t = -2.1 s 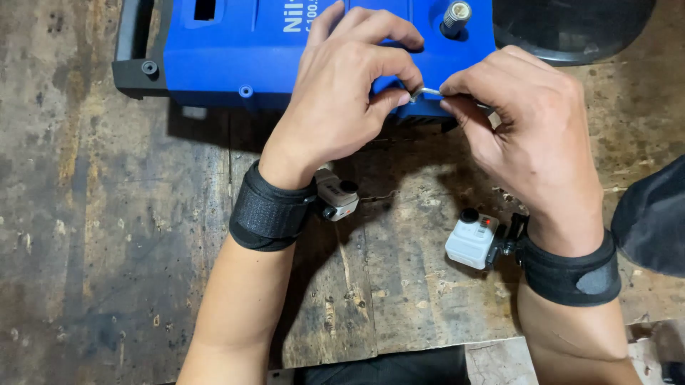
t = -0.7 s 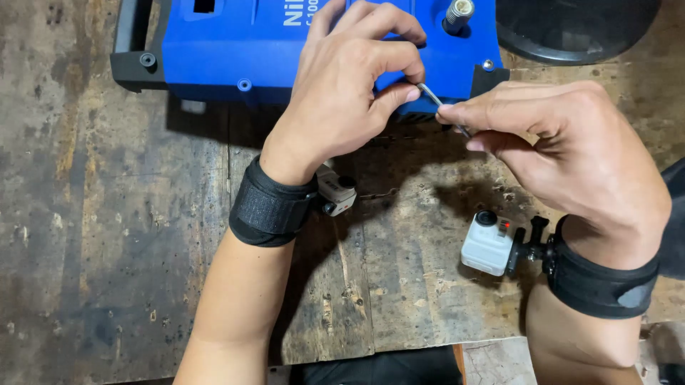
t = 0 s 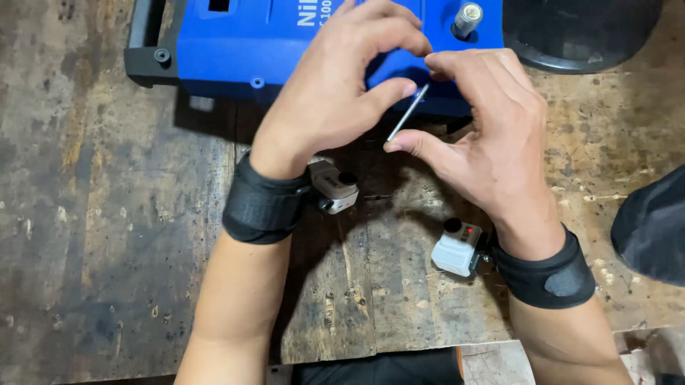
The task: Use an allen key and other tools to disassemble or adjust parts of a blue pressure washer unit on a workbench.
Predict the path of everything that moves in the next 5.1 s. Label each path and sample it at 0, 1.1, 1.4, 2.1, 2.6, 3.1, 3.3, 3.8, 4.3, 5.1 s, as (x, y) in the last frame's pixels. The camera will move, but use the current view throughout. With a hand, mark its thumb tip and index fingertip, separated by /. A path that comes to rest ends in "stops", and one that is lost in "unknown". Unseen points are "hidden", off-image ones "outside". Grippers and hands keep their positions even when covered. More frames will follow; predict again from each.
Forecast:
silver allen key: (409, 111) (407, 70) (411, 63) (413, 60) (420, 66) (440, 63) (442, 65) (438, 77) (443, 82) (457, 91)
left hand: (405, 91)/(415, 55) (394, 65)/(369, 45) (413, 54)/(380, 41) (431, 66)/(390, 57) (429, 77)/(402, 65) (438, 77)/(437, 57) (439, 78)/(441, 60) (422, 108)/(436, 55) stops
right hand: (386, 144)/(433, 74) (417, 119)/(434, 71) (419, 116)/(433, 73) (462, 106)/(451, 89) (453, 86)/(455, 44) (468, 83)/(456, 34) (463, 81)/(458, 51) (453, 95)/(461, 61) (453, 95)/(472, 77) (449, 91)/(475, 96)

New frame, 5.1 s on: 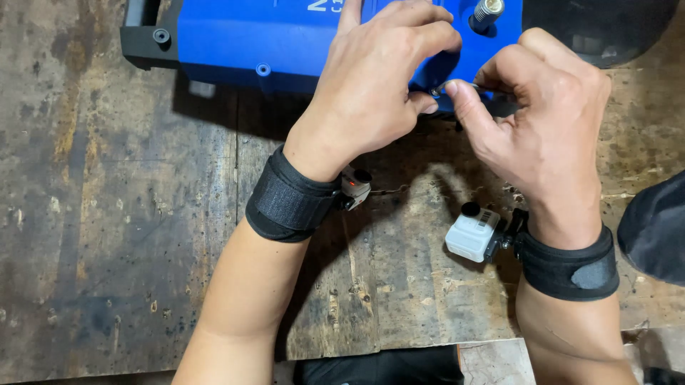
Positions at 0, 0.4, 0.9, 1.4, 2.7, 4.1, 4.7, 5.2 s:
silver allen key: (471, 88) (478, 81) (572, 97) (532, 148) (513, 159) stops
blue Nilfisk pressure washer: (323, 28) (323, 28) (323, 28) (323, 28) hidden (313, 45) stops
left hand: (436, 102)/(453, 46) (427, 108)/(447, 52) (429, 101)/(450, 49) (424, 104)/(439, 53) unknown
right hand: (462, 88)/(489, 94) (486, 89)/(483, 80) (570, 106)/(576, 98) (536, 151)/(534, 146) (555, 263)/(548, 255) (301, 107)/(290, 81) (312, 107)/(295, 92) (299, 104)/(306, 90)

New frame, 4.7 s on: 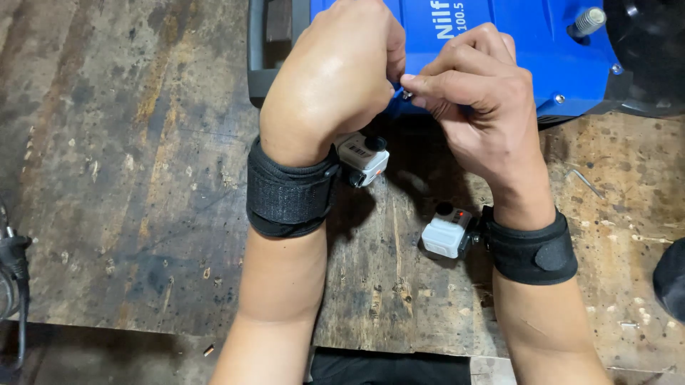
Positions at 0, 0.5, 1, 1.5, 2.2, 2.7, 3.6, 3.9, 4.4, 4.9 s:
silver allen key: (586, 182) (586, 182) (586, 182) (580, 175) (569, 164) (449, 80) (442, 78) (440, 78) (437, 82) (443, 86)
left hand: (385, 74)/(390, 71) (404, 94)/(396, 68) (403, 89)/(399, 65) (391, 87)/(392, 69) (387, 88)/(388, 77) (384, 99)/(386, 85) (404, 101)/(404, 82) (403, 102)/(402, 82) (403, 102)/(401, 81) (423, 90)/(411, 67)
right hand: (418, 103)/(411, 87) (407, 98)/(420, 86) (420, 110)/(425, 82) (569, 187)/(574, 178) (583, 182)/(594, 167) (475, 92)/(468, 72) (469, 85)/(467, 79) (471, 85)/(464, 80) (460, 87)/(459, 83) (458, 97)/(456, 87)

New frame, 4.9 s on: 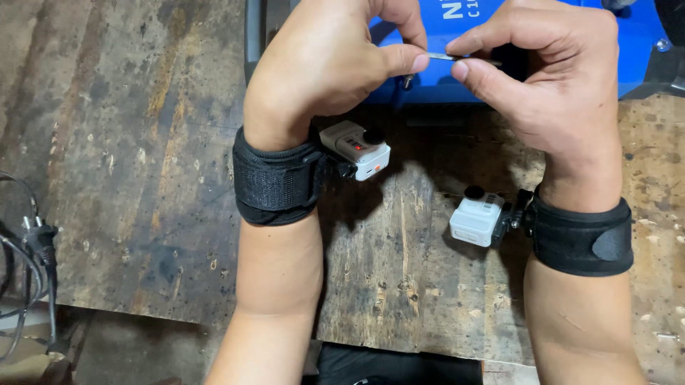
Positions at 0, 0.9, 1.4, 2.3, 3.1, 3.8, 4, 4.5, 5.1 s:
silver allen key: (447, 58) (435, 93) (413, 103) (390, 52) (426, 47) (451, 78) (439, 102) (382, 111) (382, 46)
left hand: (429, 66)/(415, 43) (418, 77)/(414, 50) (404, 65)/(405, 39) (387, 54)/(378, 28) (427, 73)/(431, 28) (427, 74)/(423, 33) (415, 75)/(411, 36) (401, 67)/(387, 41) (381, 54)/(351, 12)
right hand: (469, 72)/(466, 60) (445, 100)/(438, 70) (424, 86)/(419, 66) (427, 76)/(417, 58) (484, 47)/(469, 25) (511, 86)/(479, 58) (463, 134)/(449, 89) (386, 131)/(402, 85) (430, 77)/(415, 61)

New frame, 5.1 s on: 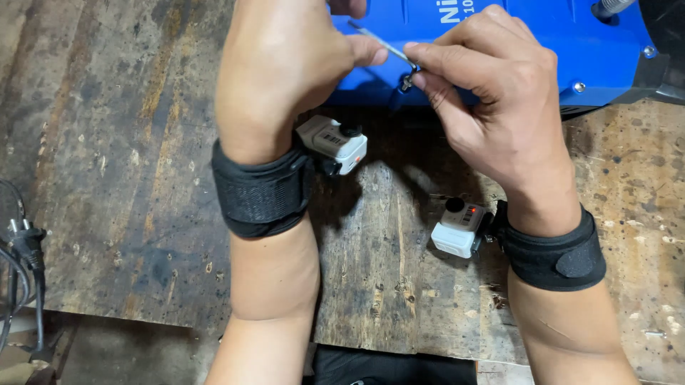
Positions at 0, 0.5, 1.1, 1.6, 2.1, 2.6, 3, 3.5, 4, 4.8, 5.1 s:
silver allen key: (385, 45) (411, 59) (456, 64) (457, 91) (407, 111) (383, 77) (364, 97) (361, 84) (392, 75) (448, 59) (462, 52)
left hand: (382, 53)/(353, 10) (426, 39)/(416, 6) (434, 60)/(440, 40) (433, 69)/(436, 33) (413, 94)/(395, 35) (382, 92)/(378, 23) (381, 53)/(364, 27) (375, 41)/(358, 10) (346, 34)/(345, 16) (361, 75)/(361, 51) (369, 77)/(365, 50)
right hand: (432, 76)/(417, 60) (486, 73)/(451, 52) (515, 71)/(483, 45) (503, 110)/(479, 83) (417, 150)/(431, 100) (405, 136)/(427, 95) (438, 96)/(449, 77) (404, 118)/(419, 80) (380, 117)/(380, 109) (497, 65)/(488, 55) (496, 38)/(498, 34)

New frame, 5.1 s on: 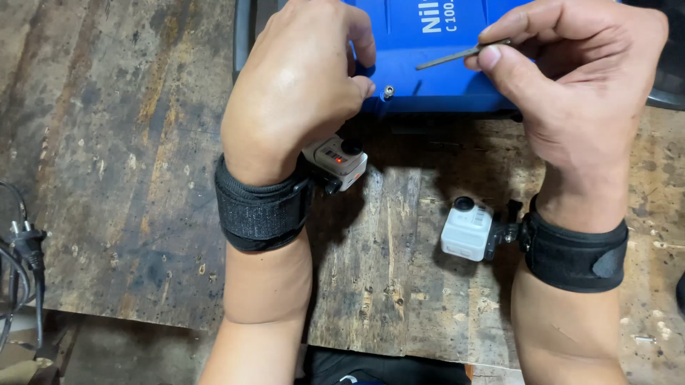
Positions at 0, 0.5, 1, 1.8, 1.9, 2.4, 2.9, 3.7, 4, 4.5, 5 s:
silver allen key: (454, 57) (433, 58) (430, 56) (422, 64) (421, 66) (422, 69) (418, 85) (422, 109) (404, 89) (375, 56) (385, 54)
left hand: (363, 81)/(359, 55) (397, 80)/(385, 53) (393, 72)/(388, 57) (383, 70)/(382, 59) (383, 71)/(381, 60) (379, 73)/(380, 65) (386, 79)/(383, 65) (423, 105)/(421, 90) (379, 106)/(390, 85) (359, 50)/(363, 33) (368, 40)/(376, 19)
right hand: (486, 43)/(488, 40) (471, 43)/(470, 45) (470, 46)/(467, 38) (461, 60)/(459, 54) (458, 62)/(458, 56) (461, 70)/(459, 63) (448, 97)/(449, 79) (422, 134)/(447, 97) (419, 156)/(449, 82) (426, 120)/(450, 75) (428, 108)/(448, 75)

